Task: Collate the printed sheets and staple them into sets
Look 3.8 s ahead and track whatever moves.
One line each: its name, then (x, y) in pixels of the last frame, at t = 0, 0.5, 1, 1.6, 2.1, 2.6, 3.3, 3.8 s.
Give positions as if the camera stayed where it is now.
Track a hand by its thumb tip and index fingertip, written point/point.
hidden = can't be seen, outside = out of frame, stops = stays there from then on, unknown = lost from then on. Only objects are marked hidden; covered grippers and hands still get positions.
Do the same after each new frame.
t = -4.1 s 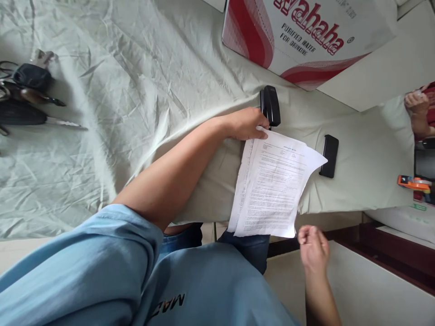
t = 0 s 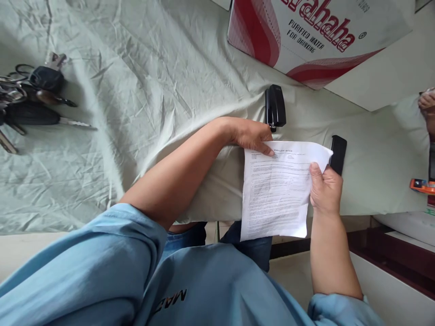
stack of printed white sheets: (279, 188) (282, 184) (285, 178) (284, 178) (286, 189) (277, 165) (288, 151) (286, 152)
black stapler: (275, 107) (275, 107) (277, 105) (276, 106) (277, 109) (276, 87) stops
left hand: (271, 161)/(260, 159) (261, 136)/(261, 135) (266, 111)/(277, 109) (268, 126)/(282, 123) (287, 107)/(281, 108) (285, 114)/(263, 116) (287, 84)/(260, 103) (286, 89)/(278, 109)
right hand: (311, 162)/(304, 163) (304, 154)/(304, 159) (306, 146)/(307, 150) (307, 147)/(306, 150) (320, 169)/(322, 168) (305, 143)/(310, 144) (328, 140)/(330, 140) (327, 140)/(327, 140)

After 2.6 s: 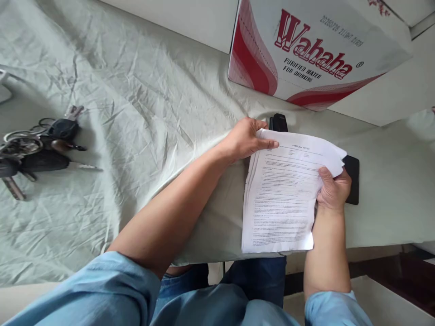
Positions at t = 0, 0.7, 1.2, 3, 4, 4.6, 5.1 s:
stack of printed white sheets: (284, 191) (295, 176) (293, 177) (302, 108) (340, 178) (348, 177) (348, 176)
left hand: (288, 142)/(266, 142) (288, 114)/(262, 131) (288, 119)/(281, 134) (271, 97)/(261, 101) (277, 169)/(276, 156) (270, 162)/(260, 157) (273, 167)/(264, 157)
right hand: (313, 166)/(319, 165) (339, 162)/(341, 162) (338, 163)/(337, 161) (330, 165)/(333, 151) unknown

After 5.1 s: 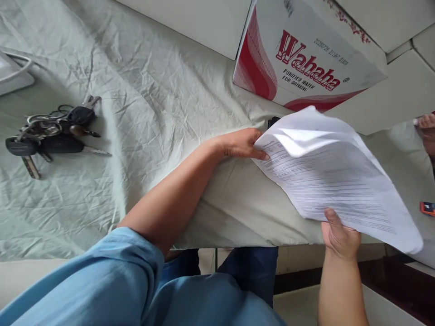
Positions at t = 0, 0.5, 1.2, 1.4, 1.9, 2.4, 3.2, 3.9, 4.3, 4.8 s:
stack of printed white sheets: (334, 174) (297, 186) (281, 210) (285, 213) (289, 209) (290, 207) (284, 223) (285, 182) stops
black stapler: (273, 121) (273, 121) (273, 121) (273, 121) (275, 133) (276, 133) (278, 132) (270, 113) stops
left hand: (269, 164)/(262, 155) (274, 156)/(263, 158) (270, 163)/(267, 164) (260, 155)/(264, 156) (256, 148)/(265, 143) (260, 139)/(279, 136) (272, 146)/(287, 145) (276, 111)/(267, 138) (274, 131)/(263, 136) (274, 130)/(269, 130)
right hand: (320, 204)/(341, 186) (305, 220)/(305, 210) (311, 180)/(308, 182) (310, 179)/(307, 180) (307, 175)/(306, 175) (309, 173)/(308, 173) (314, 197)/(312, 195) (317, 161)/(316, 160) (313, 160)/(316, 157) (319, 161)/(319, 162)

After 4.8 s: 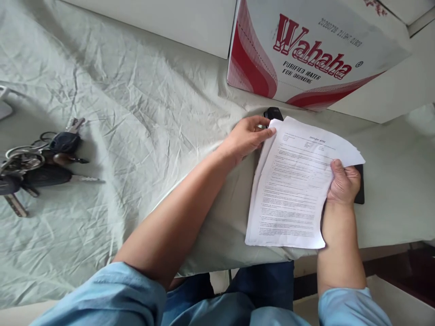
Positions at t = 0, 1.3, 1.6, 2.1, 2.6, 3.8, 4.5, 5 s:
left hand: (279, 131)/(273, 132) (289, 108)/(285, 132) (291, 112)/(281, 136) (291, 111)/(287, 128) (301, 119)/(289, 131) (296, 121)/(294, 136) (297, 119)/(294, 147) (299, 122)/(301, 142)
right hand: (332, 159)/(331, 160) (337, 160)/(336, 159) (337, 160)/(334, 160) (336, 160)/(333, 158) (336, 160)/(334, 158) (340, 159)/(337, 158) (348, 158)/(347, 165) (352, 160)/(354, 166)

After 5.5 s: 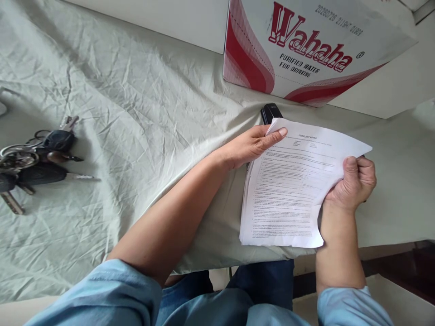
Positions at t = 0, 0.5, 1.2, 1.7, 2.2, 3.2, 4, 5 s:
stack of printed white sheets: (292, 182) (292, 180) (341, 137) (352, 186) (350, 178) (290, 211) (307, 196) (300, 213)
black stapler: (270, 112) (270, 112) (270, 112) (270, 112) (270, 112) (270, 112) (278, 125) (277, 127)
left hand: (302, 127)/(296, 144) (295, 120)/(289, 139) (283, 105)/(283, 106) (283, 150)/(279, 146) (276, 150)/(257, 150) (276, 161)/(267, 164) (259, 144)/(290, 138) (260, 145)/(286, 140)
right hand: (347, 155)/(349, 163) (349, 154)/(346, 161) (360, 200)/(366, 190) unknown

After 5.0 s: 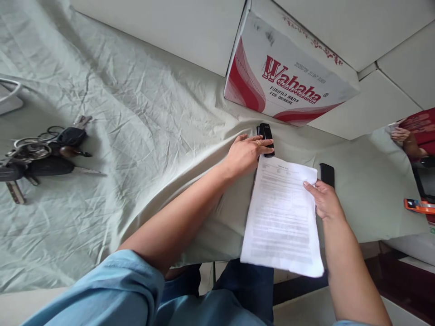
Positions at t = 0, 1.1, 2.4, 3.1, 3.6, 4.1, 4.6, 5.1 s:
stack of printed white sheets: (283, 216) (270, 184) (274, 180) stops
black stapler: (266, 140) (269, 128) hidden hidden hidden hidden hidden hidden
left hand: (250, 154)/(273, 151) (273, 143)/(257, 152) (256, 121)/(263, 130) (263, 132)/(264, 139) (265, 127)/(266, 139) stops
right hand: (302, 181)/(301, 181) (300, 163)/(298, 161) (307, 162)/(307, 161) (304, 161)/(305, 161) (303, 162)/(304, 163) (314, 161)/(315, 165) stops

